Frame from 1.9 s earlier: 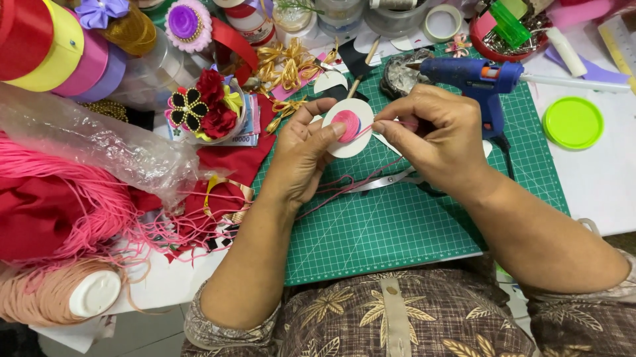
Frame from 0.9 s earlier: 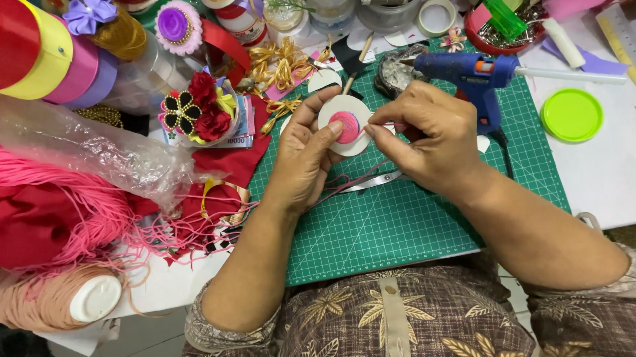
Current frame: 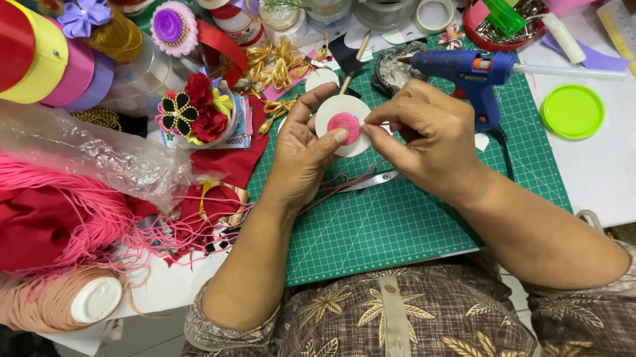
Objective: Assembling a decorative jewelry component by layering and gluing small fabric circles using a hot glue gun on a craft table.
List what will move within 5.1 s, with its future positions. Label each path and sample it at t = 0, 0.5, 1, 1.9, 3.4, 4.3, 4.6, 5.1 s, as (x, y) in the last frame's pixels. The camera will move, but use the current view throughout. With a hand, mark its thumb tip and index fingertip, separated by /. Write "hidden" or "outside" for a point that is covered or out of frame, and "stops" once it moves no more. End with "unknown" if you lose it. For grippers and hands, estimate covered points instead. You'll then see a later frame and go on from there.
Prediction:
white card disc with pink coiled center: (344, 126) (342, 124) (340, 124) (346, 132) (347, 135) (353, 144) stops
left hand: (345, 132)/(331, 89) (344, 128)/(339, 103) (345, 132)/(330, 108) (351, 143)/(339, 119) (356, 146)/(353, 128) (363, 159)/(362, 138) (360, 155)/(353, 135) (363, 158)/(358, 143)
right hand: (370, 120)/(367, 122) (369, 119)/(364, 122) (367, 120)/(363, 129) (366, 132)/(371, 124) (368, 135)/(374, 123) (371, 139)/(373, 129) stops

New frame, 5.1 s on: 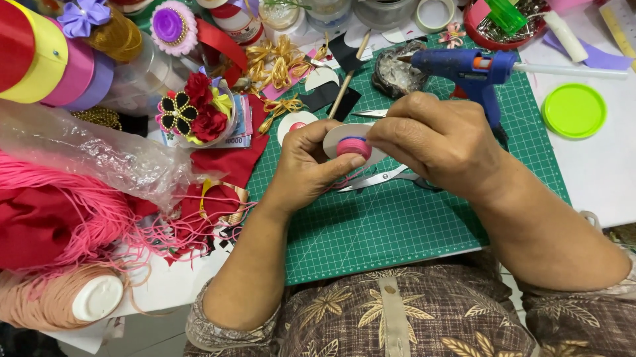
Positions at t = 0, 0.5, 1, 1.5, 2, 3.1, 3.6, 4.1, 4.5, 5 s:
white card disc with pink coiled center: (353, 146) (355, 148) (357, 153) (354, 135) (355, 139) (358, 150) (360, 156) (365, 157) (364, 173) (361, 167)
pink cord strand: (345, 181) (342, 186) (365, 145) (353, 175) (353, 175) (265, 202) (266, 202) (267, 202) (395, 164) (384, 165)
left hand: (362, 159)/(357, 143) (367, 160)/(364, 149) (372, 166)/(367, 152) (363, 144)/(361, 124) (367, 150)/(364, 128) (375, 161)/(373, 147) (381, 167)/(376, 155) (380, 169)/(380, 148) (373, 190)/(366, 172) (368, 184)/(370, 166)
right hand: (369, 140)/(371, 127) (369, 142)/(371, 129) (366, 142)/(371, 133) (368, 124)/(377, 121) (374, 129)/(375, 120) (366, 141)/(376, 128) (361, 153)/(384, 133) (368, 146)/(391, 135) (389, 182)/(391, 163) (392, 160)/(392, 160)

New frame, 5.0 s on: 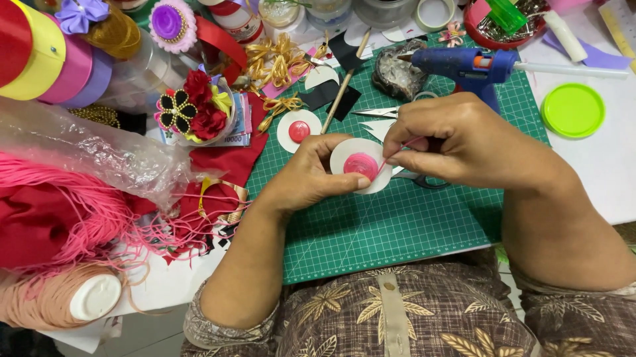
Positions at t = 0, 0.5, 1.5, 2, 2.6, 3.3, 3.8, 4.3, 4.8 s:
white card disc with pink coiled center: (361, 166) (363, 167) (353, 131) (350, 137) (358, 147) (349, 130) (348, 136) (355, 147) (354, 136)
pink cord strand: (384, 164) (382, 163) (351, 179) (346, 182) (342, 185) (350, 177) (345, 180) (344, 182) (350, 179)
left hand: (368, 183)/(370, 165) (373, 185)/(369, 173) (364, 143)/(363, 119) (362, 151)/(360, 126) (369, 162)/(363, 147) (356, 141)/(353, 122) (358, 149)/(355, 130) (366, 158)/(361, 149) (357, 146)/(352, 125)
right hand: (391, 159)/(391, 159) (386, 157)/(384, 157) (371, 122)/(379, 130) (373, 128)/(374, 128) (374, 131)/(374, 130) (367, 119)/(375, 120) (367, 131)/(375, 127) (369, 134)/(375, 132) (368, 120)/(378, 123)

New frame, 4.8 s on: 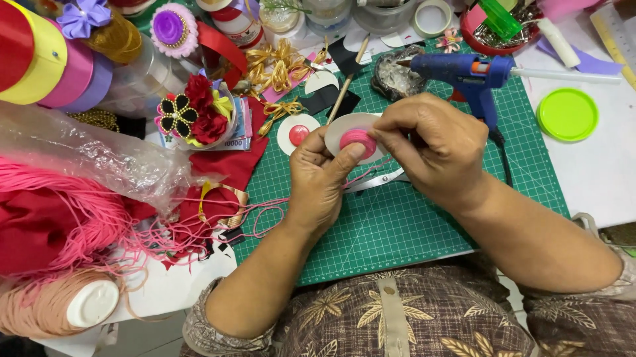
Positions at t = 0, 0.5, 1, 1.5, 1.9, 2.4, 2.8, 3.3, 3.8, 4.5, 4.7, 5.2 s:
white card disc with pink coiled center: (356, 139) (356, 147) (363, 159) (355, 142) (358, 151) (362, 152) (360, 152) (363, 177) (363, 180) (362, 180) (360, 177) (351, 134)
pink cord strand: (353, 181) (350, 181) (264, 205) (348, 184) (264, 206) (269, 206) (263, 205) (385, 182) (388, 180) (377, 174) (371, 170) (352, 185)
left hand: (359, 149)/(354, 129) (366, 157)/(360, 142) (375, 169)/(368, 157) (361, 151)/(356, 133) (370, 160)/(363, 144) (375, 160)/(369, 141) (372, 164)/(371, 143) (376, 193)/(373, 181) (375, 195)/(370, 186) (376, 196)/(364, 189) (375, 192)/(356, 187) (358, 145)/(356, 128)
right hand: (371, 123)/(380, 126) (373, 135)/(382, 133) (367, 145)/(377, 141) (370, 131)/(382, 129) (375, 139)/(379, 134) (368, 137)/(384, 133) (379, 149)/(387, 142) (391, 184)/(389, 173) (393, 176)/(398, 168) (373, 167)/(386, 159) (368, 163)/(382, 158) (370, 128)/(386, 130)

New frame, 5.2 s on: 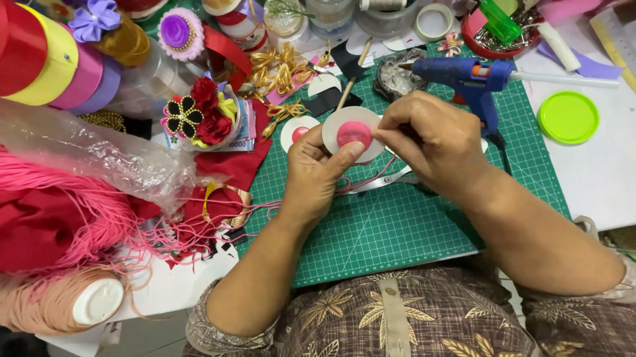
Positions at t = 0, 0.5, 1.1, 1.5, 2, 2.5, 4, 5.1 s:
white card disc with pink coiled center: (354, 135) (362, 153) (364, 159) (364, 163) (365, 165) (375, 181) (356, 140) (359, 153)
pink cord strand: (354, 184) (351, 187) (387, 162) (389, 157) (264, 204) (265, 204) (361, 190) (364, 200)
left hand: (360, 146)/(359, 129) (370, 166)/(368, 153) (369, 171)/(369, 156) (373, 176)/(368, 166) (376, 179)/(368, 169) (381, 195)/(369, 190) (371, 154)/(353, 116) (368, 157)/(351, 111)
right hand: (372, 129)/(388, 130) (396, 161)/(392, 151) (395, 151)/(397, 152) (389, 146)/(390, 147) (384, 152)/(385, 151) (372, 165)/(376, 156) (374, 125)/(386, 117) (380, 135)/(385, 142)

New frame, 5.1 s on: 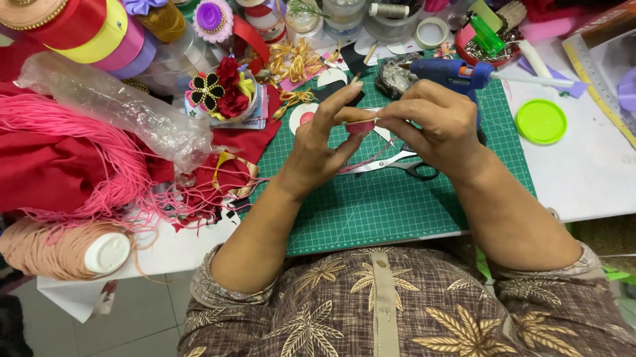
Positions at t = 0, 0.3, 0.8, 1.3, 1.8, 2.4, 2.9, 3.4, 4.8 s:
white card disc with pink coiled center: (361, 124) (361, 117) (363, 106) (368, 130) (370, 130) (370, 126) (369, 119) (366, 119) (363, 122)
pink cord strand: (362, 165) (360, 165) (361, 164) (363, 164) (363, 165) (364, 164) (364, 163) (363, 164) (341, 168)
left hand: (368, 132)/(357, 83) (368, 134)/(348, 94) (359, 127)/(341, 94) (369, 144)/(359, 141) (366, 140)/(362, 144) (361, 140)/(363, 140) (356, 132)/(357, 129) (359, 134)/(344, 127) (350, 126)/(354, 123)
right hand: (379, 109)/(383, 114) (382, 109)/(389, 107) (378, 104)/(385, 100) (385, 121)/(392, 118) (388, 120)/(394, 118) (389, 117)/(394, 117) (391, 111)/(394, 113) (388, 108)/(391, 112) (374, 111)/(385, 111)

